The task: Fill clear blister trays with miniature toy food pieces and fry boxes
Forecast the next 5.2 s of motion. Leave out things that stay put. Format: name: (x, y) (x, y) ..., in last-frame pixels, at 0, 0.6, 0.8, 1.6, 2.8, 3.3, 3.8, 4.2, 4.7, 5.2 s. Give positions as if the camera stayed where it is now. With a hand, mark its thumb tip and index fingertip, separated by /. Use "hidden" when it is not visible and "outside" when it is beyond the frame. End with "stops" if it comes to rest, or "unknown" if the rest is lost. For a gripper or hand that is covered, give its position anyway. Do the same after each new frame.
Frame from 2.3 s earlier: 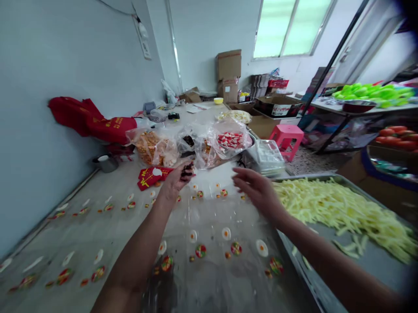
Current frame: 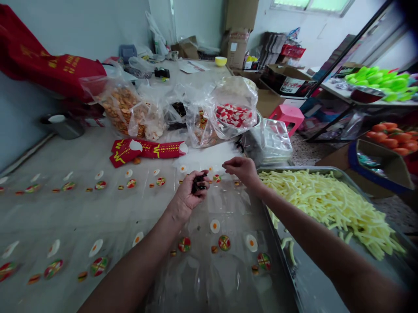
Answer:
handful of small dark brown toy food pieces: (199, 183) (184, 182) (182, 181) (183, 183) (151, 186) (147, 193) (127, 199) (104, 193) (115, 197) hidden
left hand: (204, 176)/(206, 172) (189, 174)/(190, 171) (186, 172)/(187, 169) (184, 175)/(184, 172) (152, 176)/(153, 173) (145, 180)/(142, 181) (128, 188)/(123, 187) (105, 183)/(101, 181) (115, 184)/(114, 181) unknown
right hand: (224, 167)/(225, 166) (214, 165)/(219, 165) (217, 168)/(217, 166) (194, 175)/(198, 175) (182, 172)/(192, 163) (150, 196)/(145, 194) (158, 178)/(163, 177) (164, 173)/(166, 173) (158, 175)/(161, 170) (114, 193)/(110, 192)

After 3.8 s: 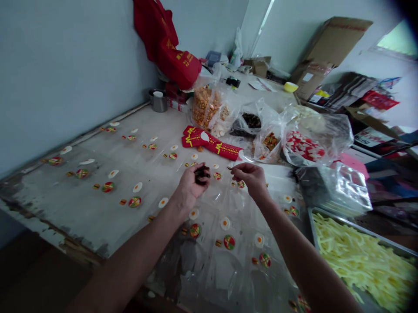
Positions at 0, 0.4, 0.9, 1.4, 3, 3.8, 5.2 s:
handful of small dark brown toy food pieces: (201, 175) (186, 162) (192, 169) hidden (159, 168) (153, 163) hidden
left hand: (204, 166)/(203, 164) (189, 155)/(188, 152) (196, 159)/(196, 156) unknown
right hand: (232, 170)/(232, 171) (223, 167)/(224, 168) (219, 167)/(221, 163) (199, 166)/(197, 164) (199, 156)/(209, 155) (174, 150)/(174, 149) (145, 155)/(146, 153)

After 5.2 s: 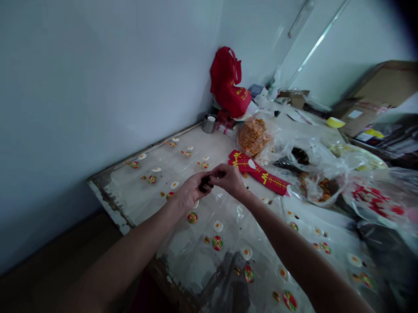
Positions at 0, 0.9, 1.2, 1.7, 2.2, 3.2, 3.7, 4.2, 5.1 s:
handful of small dark brown toy food pieces: hidden (188, 165) (186, 168) (185, 165) (165, 152) (148, 152) (140, 157) (133, 178) (96, 183)
right hand: (212, 175)/(211, 173) (211, 163)/(216, 158) (208, 158)/(215, 156) (191, 161)/(189, 158) (192, 149)/(197, 147) (182, 137)/(184, 138) (173, 135)/(175, 138) (145, 161)/(147, 165) (147, 160)/(144, 162)

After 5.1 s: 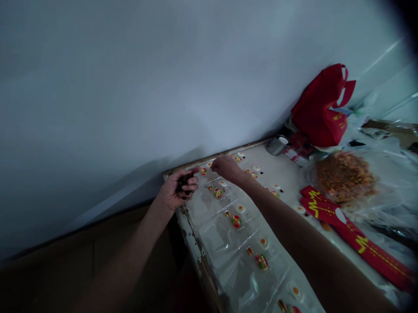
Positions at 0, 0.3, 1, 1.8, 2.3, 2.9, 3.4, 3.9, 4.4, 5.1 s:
handful of small dark brown toy food pieces: (184, 183) (187, 185) (195, 188) (201, 191) (207, 189) (224, 203) (232, 204) (258, 227) (278, 251) (251, 227)
left hand: (191, 174)/(197, 170) (192, 175)/(198, 171) (201, 180)/(203, 175) (207, 181)/(208, 178) (210, 180)/(213, 177) (225, 195)/(226, 190) (233, 193)/(238, 189) (257, 208)/(271, 208) (277, 226)/(291, 231) (251, 212)/(260, 206)
right hand: (216, 169)/(211, 169) (209, 168)/(214, 166) (231, 186)/(230, 185) (226, 182)/(227, 182) (221, 180)/(223, 180) (247, 209)/(246, 206) (249, 215)/(252, 218) (283, 241)/(276, 239) (302, 257)/(300, 256) (289, 262)/(277, 255)

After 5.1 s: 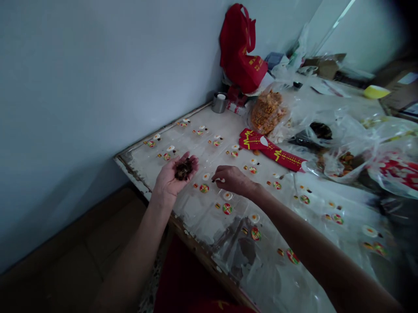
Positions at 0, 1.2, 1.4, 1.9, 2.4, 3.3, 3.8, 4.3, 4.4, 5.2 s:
handful of small dark brown toy food pieces: (184, 169) (221, 183) (227, 186) (229, 181) (248, 192) (267, 202) (287, 198) (271, 191) (264, 189) (250, 190)
right hand: (219, 182)/(211, 182) (243, 197)/(239, 193) (259, 206)/(253, 203) (244, 202)/(236, 198) (256, 209)/(250, 207) (279, 217)/(277, 215) (293, 220)/(287, 214) (320, 245)/(318, 241) (309, 245)/(308, 243) (289, 230)/(285, 225)

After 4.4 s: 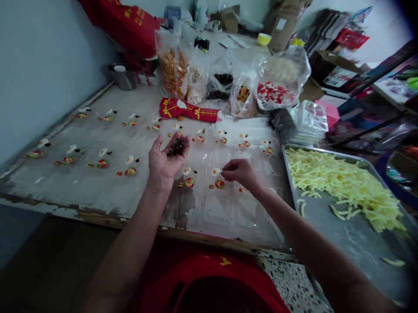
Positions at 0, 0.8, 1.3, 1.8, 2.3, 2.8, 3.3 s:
handful of small dark brown toy food pieces: (177, 147) (167, 154) (171, 156) (195, 155) (210, 160) (240, 163) (247, 165)
left hand: (162, 137)/(177, 132) (153, 144)/(166, 139) (159, 145)/(171, 140) (180, 145)/(198, 142) (202, 143)/(219, 142) (231, 149)/(243, 149) (237, 150)/(252, 153)
right hand: (224, 173)/(225, 172) (205, 169)/(203, 167) (197, 170)/(197, 171) (197, 164)/(191, 165) (218, 161)/(217, 163) (263, 181)/(258, 179) (262, 171)/(255, 168)

